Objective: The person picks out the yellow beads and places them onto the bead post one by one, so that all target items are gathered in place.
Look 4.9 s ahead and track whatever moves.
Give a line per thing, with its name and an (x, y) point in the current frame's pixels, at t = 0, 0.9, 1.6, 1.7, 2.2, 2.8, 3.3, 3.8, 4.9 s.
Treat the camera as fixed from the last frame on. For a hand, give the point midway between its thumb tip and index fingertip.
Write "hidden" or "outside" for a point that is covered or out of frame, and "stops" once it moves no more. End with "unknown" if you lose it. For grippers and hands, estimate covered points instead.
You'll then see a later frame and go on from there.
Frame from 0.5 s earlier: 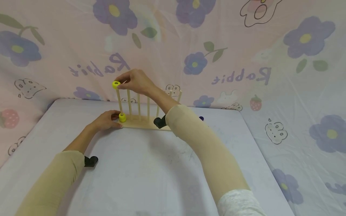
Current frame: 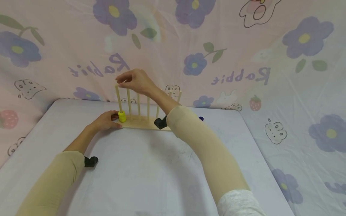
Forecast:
right hand: (117, 82) (138, 78) (161, 85) (164, 86) (179, 92) (193, 104) (198, 115) (203, 127) (201, 138)

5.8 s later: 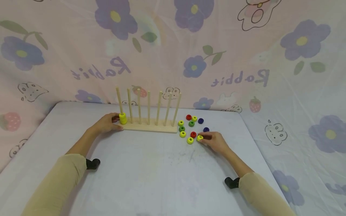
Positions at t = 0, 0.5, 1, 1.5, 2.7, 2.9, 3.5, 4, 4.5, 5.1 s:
yellow bead: (200, 138) (201, 128) (200, 118) (198, 109) (186, 89) (182, 88) (168, 84) (154, 84) (144, 83) (131, 84)
right hand: (200, 138) (202, 129) (200, 119) (199, 110) (187, 89) (183, 88) (169, 84) (154, 84) (144, 83) (130, 84)

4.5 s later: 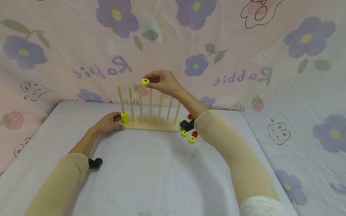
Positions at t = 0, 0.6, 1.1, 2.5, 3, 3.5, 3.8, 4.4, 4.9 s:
yellow bead: (145, 82) (132, 82) (122, 82) (124, 112) stops
right hand: (145, 82) (132, 82) (122, 82) (122, 83) (138, 80) (156, 82) (166, 81) (184, 86) (194, 96)

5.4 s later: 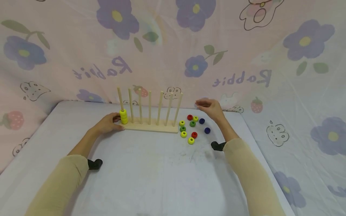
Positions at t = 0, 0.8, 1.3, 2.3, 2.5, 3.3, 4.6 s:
yellow bead: (195, 119) (195, 119) (195, 119) (195, 118) (196, 116) (197, 109) (191, 94)
right hand: (199, 104) (200, 113) (199, 117) (197, 117) (198, 116) (199, 108) (193, 94)

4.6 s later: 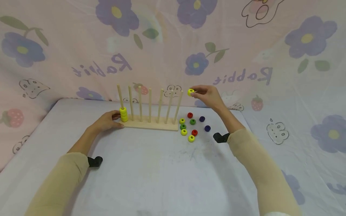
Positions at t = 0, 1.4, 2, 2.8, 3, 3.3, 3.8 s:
yellow bead: (191, 92) (164, 80) (147, 79) (130, 81) (127, 81) (122, 81) (118, 82)
right hand: (193, 92) (164, 80) (147, 78) (130, 80) (127, 81) (122, 80) (117, 82)

